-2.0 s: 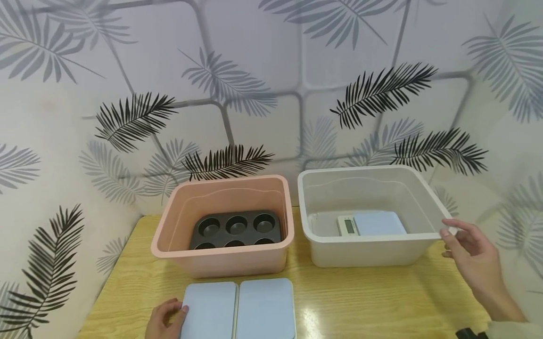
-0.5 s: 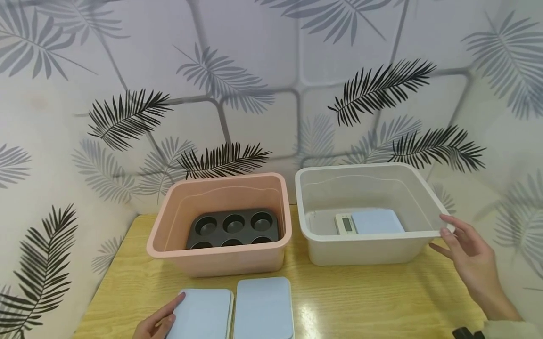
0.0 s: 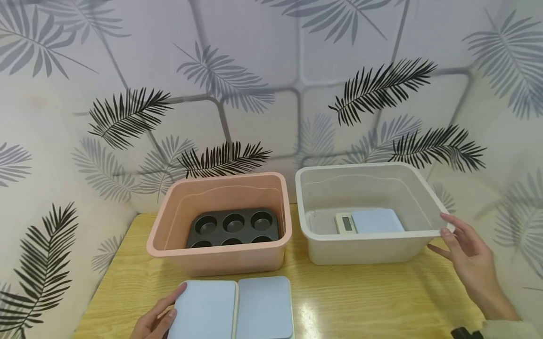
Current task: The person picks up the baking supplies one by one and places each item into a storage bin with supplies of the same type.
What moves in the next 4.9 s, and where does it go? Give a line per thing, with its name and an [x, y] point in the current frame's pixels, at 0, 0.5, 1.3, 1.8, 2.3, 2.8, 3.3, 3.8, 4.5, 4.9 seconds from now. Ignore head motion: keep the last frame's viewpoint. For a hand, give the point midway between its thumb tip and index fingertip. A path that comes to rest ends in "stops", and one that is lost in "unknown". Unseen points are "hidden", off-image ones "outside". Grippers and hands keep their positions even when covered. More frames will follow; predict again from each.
white digital kitchen scale with pale blue top: [204, 316] [220, 314] [250, 295] [273, 279] [301, 249] [323, 223] [340, 196] [361, 186] [377, 206] [381, 213]
left hand: [193, 285] [207, 278] [237, 247] [258, 227] [289, 198] [320, 176] [343, 155] [362, 151] [387, 178] [390, 191]

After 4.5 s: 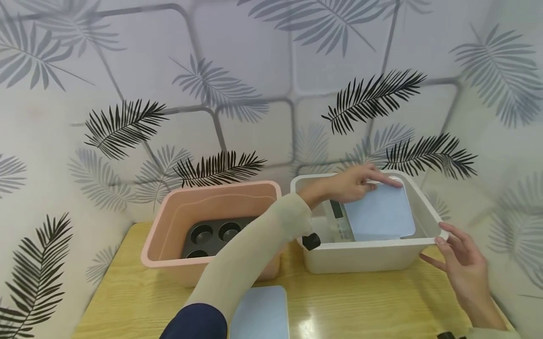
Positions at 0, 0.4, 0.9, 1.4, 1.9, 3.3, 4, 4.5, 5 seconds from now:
white digital kitchen scale with pale blue top: [371, 213] [374, 220] [360, 224] stops
left hand: [380, 185] [384, 198] [390, 200] [383, 192] [367, 187] [317, 213] [298, 225] [284, 239] [267, 255]

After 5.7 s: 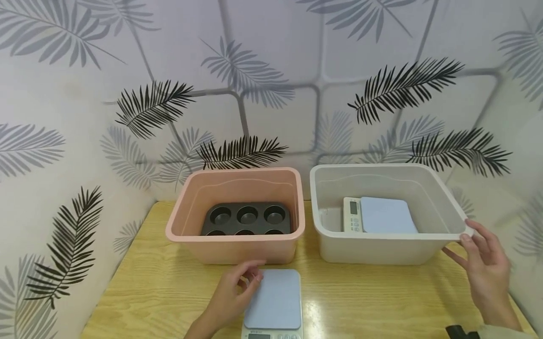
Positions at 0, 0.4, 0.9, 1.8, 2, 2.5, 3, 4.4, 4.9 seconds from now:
white digital kitchen scale with pale blue top: [273, 307] [273, 307] [273, 307] [271, 309] [266, 311] [264, 313] [269, 310] [315, 297] [338, 260]
left hand: [266, 262] [257, 267] [258, 272] [253, 272] [250, 271] [253, 276] [258, 279] [298, 261] [316, 226]

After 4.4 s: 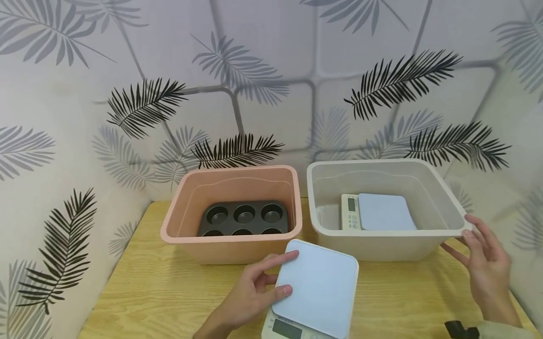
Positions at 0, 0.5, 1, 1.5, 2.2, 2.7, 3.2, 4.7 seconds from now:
white digital kitchen scale with pale blue top: [312, 298] [334, 261] [351, 213] [363, 183] [370, 171] [382, 190] [390, 205] [386, 218]
left hand: [296, 261] [313, 226] [331, 182] [348, 155] [360, 148] [380, 168] [394, 188] [374, 204]

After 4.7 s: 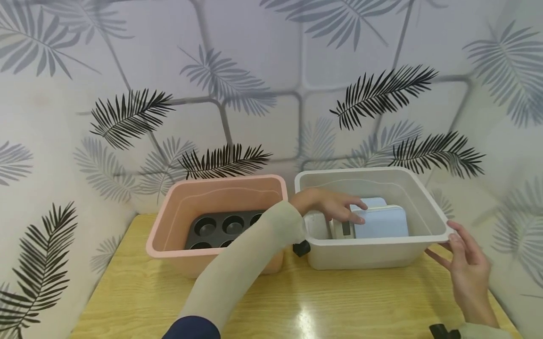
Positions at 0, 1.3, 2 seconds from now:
left hand: [361, 211] [327, 192] unknown

